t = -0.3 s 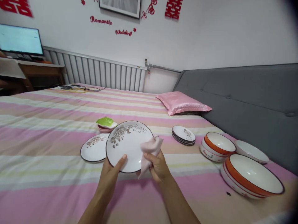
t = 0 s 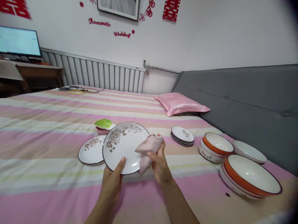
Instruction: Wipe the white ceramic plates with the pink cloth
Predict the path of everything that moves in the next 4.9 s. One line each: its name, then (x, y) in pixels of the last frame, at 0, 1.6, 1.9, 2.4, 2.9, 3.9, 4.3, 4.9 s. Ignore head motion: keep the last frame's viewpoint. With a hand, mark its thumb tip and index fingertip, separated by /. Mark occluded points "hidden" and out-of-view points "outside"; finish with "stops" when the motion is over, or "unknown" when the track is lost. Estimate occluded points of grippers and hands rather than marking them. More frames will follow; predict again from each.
white floral ceramic plate: (127, 148) (138, 153) (142, 156) (131, 152) (138, 155) (134, 212) (136, 186) (128, 161)
pink cloth: (149, 151) (148, 167) (155, 158) (141, 151) (153, 147) (144, 188) (149, 165) (146, 161)
left hand: (126, 156)/(120, 148) (135, 162)/(132, 154) (139, 165)/(136, 156) (131, 159)/(127, 150) (134, 164)/(131, 153) (124, 187)/(125, 184) (121, 171)/(117, 171) (113, 168)/(110, 171)
right hand: (150, 150)/(159, 134) (152, 155)/(157, 144) (160, 141)/(175, 130) (143, 151)/(152, 135) (152, 144)/(154, 139) (139, 184)/(137, 180) (143, 155)/(142, 154) (145, 147)/(144, 146)

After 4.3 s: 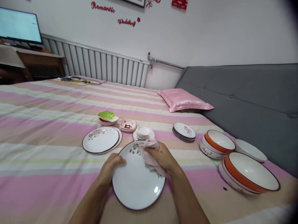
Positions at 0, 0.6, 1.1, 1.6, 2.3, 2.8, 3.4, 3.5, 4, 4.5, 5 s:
white floral ceramic plate: (138, 175) (131, 152) (134, 145) (141, 154) (141, 155) (143, 156) (140, 153) (141, 153) (140, 152) (144, 158) (144, 157)
pink cloth: (152, 156) (149, 153) (149, 152) (157, 153) (159, 155) (159, 158) (156, 154) (157, 153) (155, 152) (155, 152) (158, 152)
left hand: (124, 160)/(120, 160) (117, 157)/(113, 160) (123, 153)/(125, 146) (137, 156)/(136, 148) (136, 155)/(134, 146) (138, 157)/(138, 150) (134, 154)/(133, 148) (134, 154)/(133, 147) (134, 153)/(132, 146) (138, 157)/(139, 153) (137, 156)/(138, 151)
right hand: (147, 147)/(145, 146) (149, 139)/(146, 138) (147, 141)/(147, 138) (152, 147)/(152, 142) (165, 137)/(157, 131) (156, 142)/(155, 138) (162, 138)/(165, 135) (162, 137)/(167, 134) (162, 136)/(162, 136) (156, 140)/(155, 132) (156, 146)/(156, 135)

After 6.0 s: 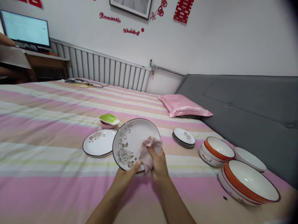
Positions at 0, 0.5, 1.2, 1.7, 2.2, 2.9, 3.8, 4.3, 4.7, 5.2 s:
white floral ceramic plate: (137, 146) (140, 157) (136, 148) (142, 164) (140, 153) (137, 150) outside outside outside outside
pink cloth: (149, 152) (156, 153) (150, 152) (156, 153) (146, 143) (139, 154) outside (157, 216) outside outside
left hand: (140, 157)/(135, 148) (140, 166)/(138, 167) (143, 161)/(140, 158) (136, 160)/(136, 156) (135, 153)/(137, 151) (134, 154)/(138, 150) (146, 212)/(151, 213) outside/(128, 218) outside/(124, 219) outside/(127, 219)
right hand: (149, 144)/(150, 139) (155, 145)/(154, 141) (148, 145)/(148, 140) (153, 147)/(152, 142) (147, 150)/(146, 136) (136, 163)/(129, 148) outside/(161, 210) outside/(149, 195) outside/(129, 217) outside/(163, 223)

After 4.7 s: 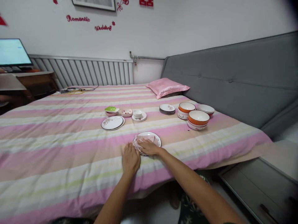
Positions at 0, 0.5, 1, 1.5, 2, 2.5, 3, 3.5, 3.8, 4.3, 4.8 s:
white floral ceramic plate: (147, 143) (147, 144) (147, 144) (147, 143) (148, 142) (148, 142) (149, 141) (147, 140) (144, 141) (134, 140) (134, 137)
pink cloth: (144, 143) (156, 147) (152, 141) (151, 138) (151, 137) (151, 138) (152, 136) (151, 135) (154, 130) (134, 129) (137, 132)
left hand: (136, 150)/(133, 143) (138, 150)/(134, 142) (138, 149)/(134, 142) (139, 147)/(134, 140) (138, 146)/(134, 139) (139, 147)/(134, 140) (144, 150)/(138, 138) (143, 149)/(150, 145) (141, 148)/(148, 144) (135, 142)/(136, 143) (135, 143)/(136, 142)
right hand: (140, 150)/(135, 143) (153, 149)/(151, 141) (147, 140)/(147, 133) (150, 135)/(148, 131) (151, 133)/(149, 129) (151, 134)/(149, 130) (152, 132)/(149, 129) (150, 135)/(148, 129) (156, 126)/(153, 126) (137, 131)/(133, 125) (128, 138)/(127, 132)

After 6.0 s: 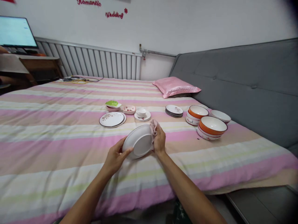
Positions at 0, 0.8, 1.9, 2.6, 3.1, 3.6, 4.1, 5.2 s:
white floral ceramic plate: (139, 141) (142, 143) (133, 144) (139, 147) (146, 140) (146, 138) (136, 142) (149, 139)
pink cloth: (154, 133) (144, 138) (151, 140) (141, 140) (156, 131) (162, 136) (153, 139) (157, 130)
left hand: (132, 148)/(130, 136) (139, 155)/(136, 155) (119, 138)/(122, 134) (130, 143)/(135, 138) (138, 150)/(137, 149) (132, 145)/(133, 141) (122, 140)/(123, 134) (142, 151)/(143, 150)
right hand: (158, 126)/(152, 123) (132, 141)/(137, 135) (153, 132)/(147, 135) (131, 146)/(136, 132) (152, 132)/(153, 124) (158, 131)/(158, 129) (150, 133)/(148, 129) (154, 127)/(154, 124)

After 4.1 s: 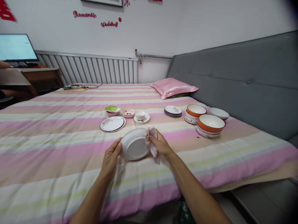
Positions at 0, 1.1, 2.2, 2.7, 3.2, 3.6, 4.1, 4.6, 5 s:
white floral ceramic plate: (136, 144) (149, 141) (141, 148) (146, 143) (149, 139) (137, 146) (139, 148) (140, 146) (136, 147)
pink cloth: (152, 140) (156, 131) (146, 140) (152, 132) (162, 132) (148, 137) (143, 140) (147, 134) (140, 137)
left hand: (122, 143)/(123, 137) (142, 153)/(144, 152) (133, 145)/(138, 141) (138, 150)/(142, 149) unknown
right hand: (149, 135)/(147, 132) (153, 128)/(153, 126) (140, 138)/(142, 133) (149, 130)/(150, 128) (163, 125)/(160, 125) (149, 135)/(147, 134) (130, 147)/(129, 137) (139, 137)/(137, 128) (131, 146)/(127, 135)

